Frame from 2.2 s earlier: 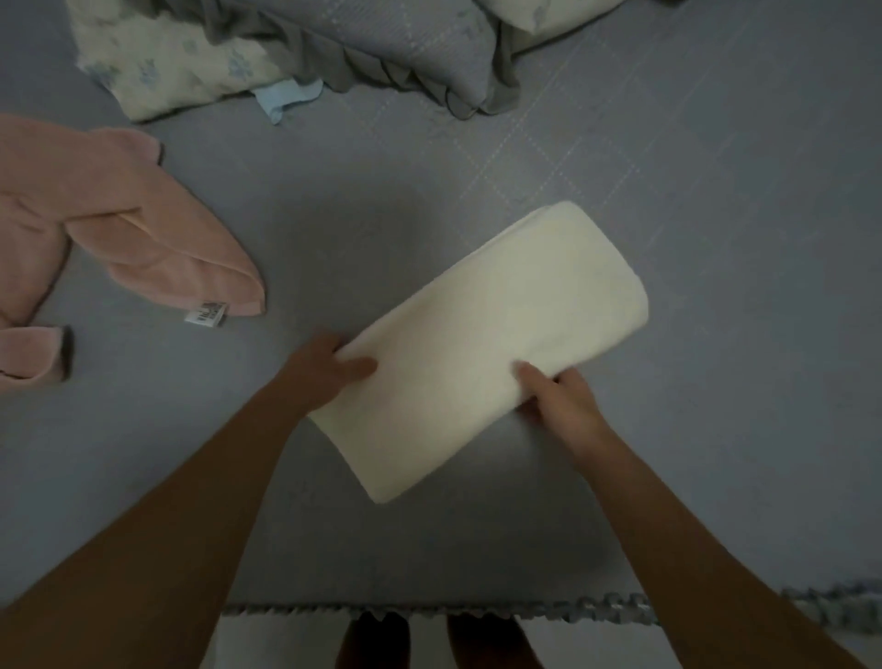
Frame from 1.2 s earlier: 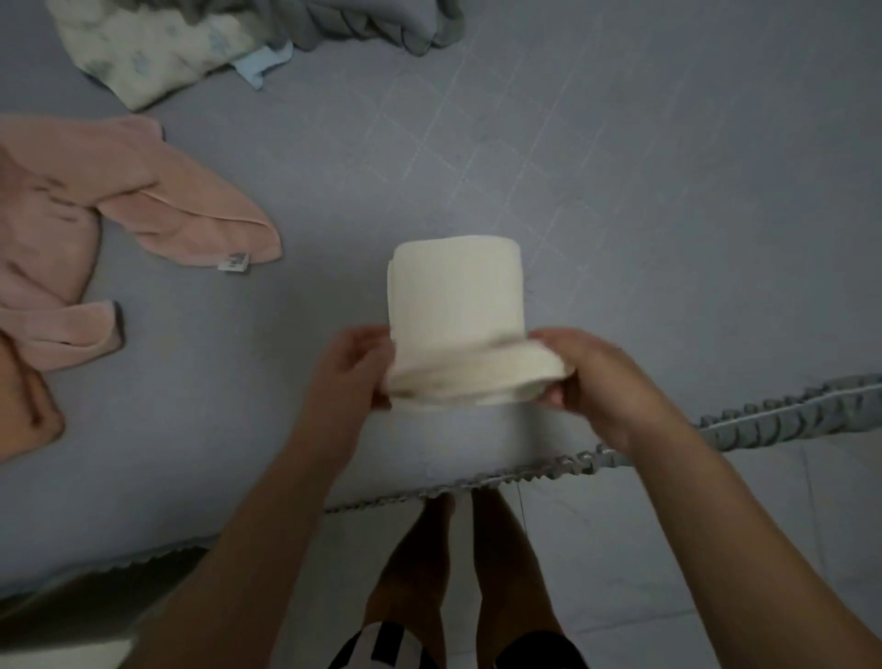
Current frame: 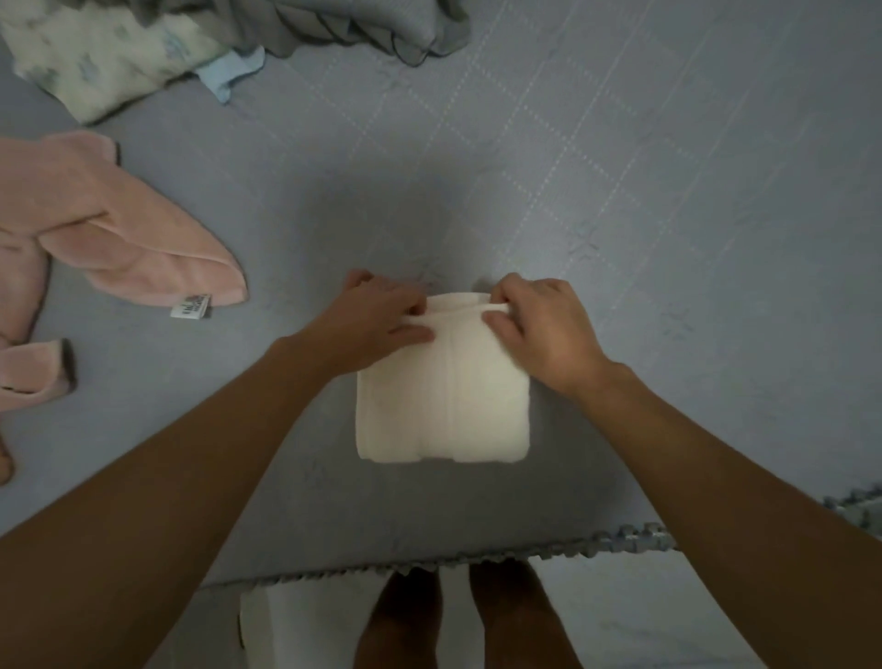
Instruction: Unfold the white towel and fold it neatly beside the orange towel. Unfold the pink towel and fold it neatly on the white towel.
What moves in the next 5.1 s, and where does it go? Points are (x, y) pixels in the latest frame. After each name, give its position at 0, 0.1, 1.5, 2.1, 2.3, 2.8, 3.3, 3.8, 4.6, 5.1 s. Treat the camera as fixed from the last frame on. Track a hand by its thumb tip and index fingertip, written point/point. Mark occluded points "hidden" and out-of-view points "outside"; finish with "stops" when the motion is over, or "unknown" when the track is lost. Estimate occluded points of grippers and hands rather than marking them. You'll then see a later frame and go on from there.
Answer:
white towel: (444, 381) (444, 375) (417, 406) outside (7, 406) outside outside stops
pink towel: (83, 221) (83, 221) (83, 221) (83, 221) (83, 221) (56, 223) (85, 239) (254, 340) (374, 346) (377, 333)
left hand: (429, 330)/(412, 315) (429, 312)/(408, 298) (288, 414)/(316, 423) outside outside outside outside (12, 315)/(40, 291) (276, 255)/(252, 220) (223, 112)/(228, 92)
right hand: (491, 312)/(500, 305) (499, 293)/(509, 293) (438, 414)/(431, 414) outside outside outside (32, 411)/(67, 401) (359, 405)/(387, 392) (470, 235)/(503, 228) (507, 181)/(505, 183)

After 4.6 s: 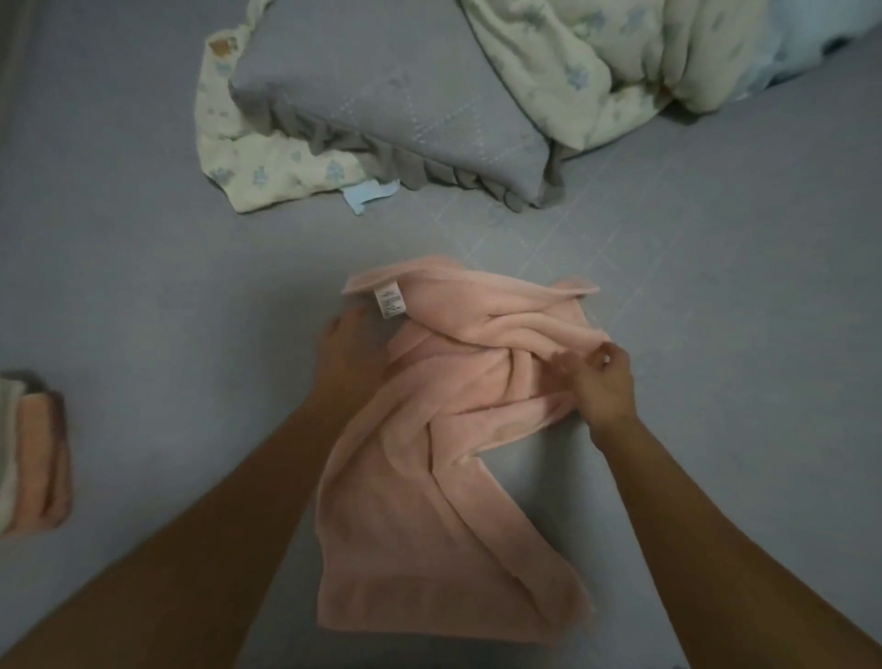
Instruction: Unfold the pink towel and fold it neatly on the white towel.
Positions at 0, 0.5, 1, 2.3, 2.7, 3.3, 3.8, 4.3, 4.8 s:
pink towel: (441, 435) (452, 425) (478, 384) (471, 450) (470, 463) (489, 423) (487, 412) (483, 429) (483, 429)
left hand: (393, 346)/(374, 313) (379, 230)/(392, 220) (408, 363)/(386, 365) (325, 555)/(327, 562) (391, 422)/(371, 420) (394, 235)/(390, 255) (424, 207)/(421, 210) (490, 376)/(495, 333) (447, 516)/(450, 466)
right hand: (559, 355)/(586, 353) (594, 316)/(594, 318) (560, 360)/(579, 369) (574, 557)/(569, 572) (610, 408)/(612, 422) (659, 274)/(671, 264) (644, 291)/(650, 298) (508, 387)/(531, 345) (482, 552)/(503, 497)

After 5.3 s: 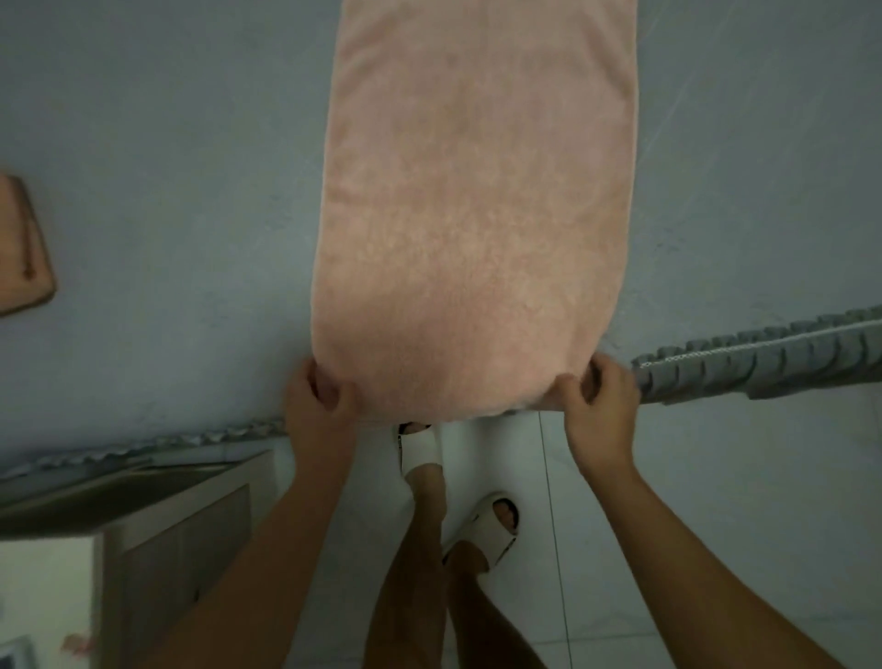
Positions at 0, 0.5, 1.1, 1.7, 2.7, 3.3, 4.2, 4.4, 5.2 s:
pink towel: (471, 207) (472, 238) (478, 154) (474, 116) (483, 114) (483, 99) (493, 253) (492, 253) (466, 173)
left hand: (354, 381)/(338, 366) (327, 470)/(328, 476) (314, 230)/(324, 211) (339, 2)/(346, 13) outside (325, 146)/(307, 142) (359, 142)/(345, 147) (373, 91)/(364, 89) (340, 168)/(328, 180)
right hand: (567, 377)/(576, 362) (584, 454)/(581, 449) (629, 211)/(616, 183) (606, 50)/(612, 40) (623, 3)/(628, 18) (616, 158)/(637, 154) (632, 179)/(637, 186) (625, 112)/(619, 129) (608, 222)/(613, 222)

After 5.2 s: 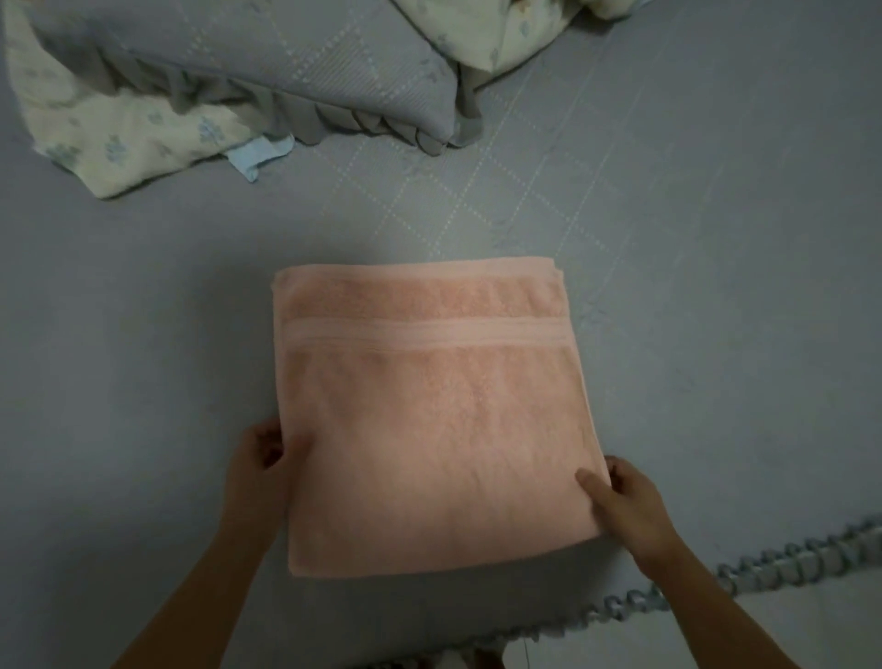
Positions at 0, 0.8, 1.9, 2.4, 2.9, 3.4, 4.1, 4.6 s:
pink towel: (438, 417) (457, 485) (463, 484) (463, 484) (457, 472) (451, 460) (454, 455) (462, 469)
left hand: (307, 437)/(294, 432) (320, 607)/(324, 621) (534, 544)/(527, 492) (386, 456)/(363, 407) (351, 344)/(337, 333) (322, 327)/(311, 300) (327, 481)/(285, 452) outside
right hand: (578, 471)/(583, 470) (619, 556)/(642, 603) (618, 576)/(632, 532) (546, 461)/(574, 412) (544, 343)/(549, 330) (516, 309)/(517, 282) (588, 458)/(602, 437) (632, 590)/(635, 610)

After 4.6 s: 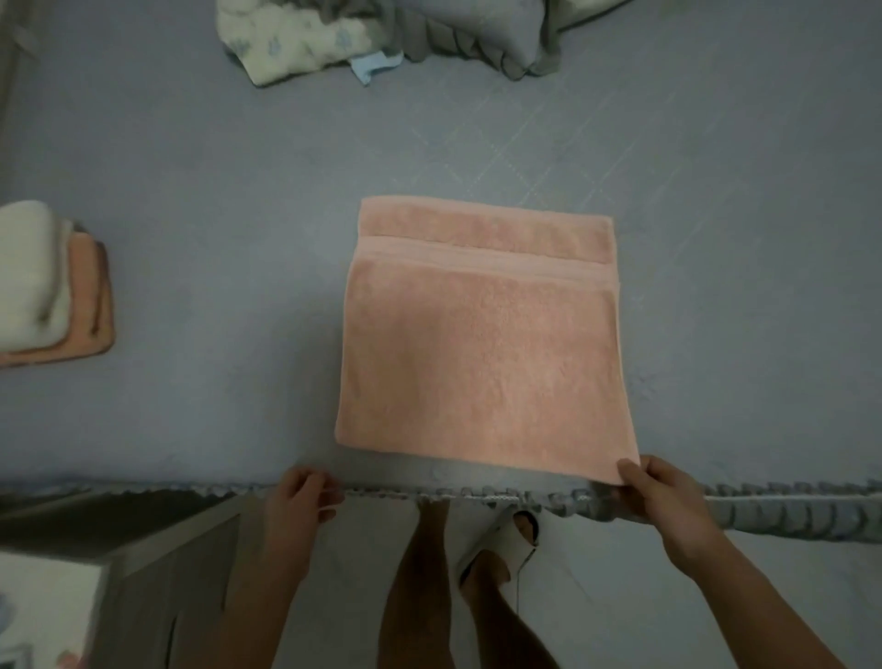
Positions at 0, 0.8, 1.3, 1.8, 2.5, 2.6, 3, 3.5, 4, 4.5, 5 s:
pink towel: (487, 339) (488, 325) (484, 301) (483, 312) (519, 283) (519, 283) (525, 288) (531, 340) (567, 306) (551, 313) (553, 310)
left hand: (321, 476)/(327, 480) (310, 374)/(320, 354) (364, 259)/(359, 272) (470, 285)/(481, 247) (467, 337)/(442, 288) (469, 339)/(443, 288) (440, 281)/(419, 268) (494, 414)/(492, 417) (484, 324)/(503, 343) (517, 298)/(495, 282) (506, 292)/(499, 276)
right hand: (621, 465)/(621, 479) (677, 358)/(670, 345) (604, 298)/(617, 310) (595, 319)/(600, 327) (501, 301)/(498, 250) (549, 268)/(550, 219) (630, 293)/(626, 326) (594, 370)/(580, 396) (648, 317)/(634, 334) (589, 286)/(599, 249) (585, 270)/(581, 260)

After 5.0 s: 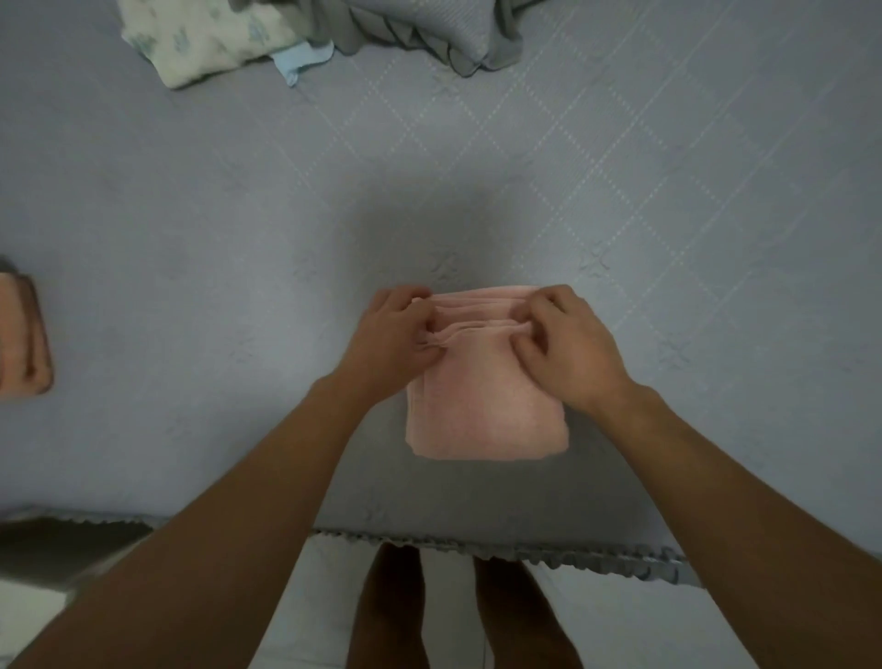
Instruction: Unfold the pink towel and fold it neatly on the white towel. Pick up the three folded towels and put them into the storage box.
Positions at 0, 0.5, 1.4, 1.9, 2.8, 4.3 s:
pink towel: (485, 375) (483, 362) (488, 371) (271, 399) outside hidden
left hand: (436, 352)/(431, 331) (434, 306)/(415, 296) (443, 352)/(411, 352) (192, 396)/(218, 380) outside unknown
right hand: (520, 334)/(520, 318) (538, 296)/(541, 281) (547, 348)/(550, 355) (316, 393)/(334, 378) outside/(6, 336) unknown

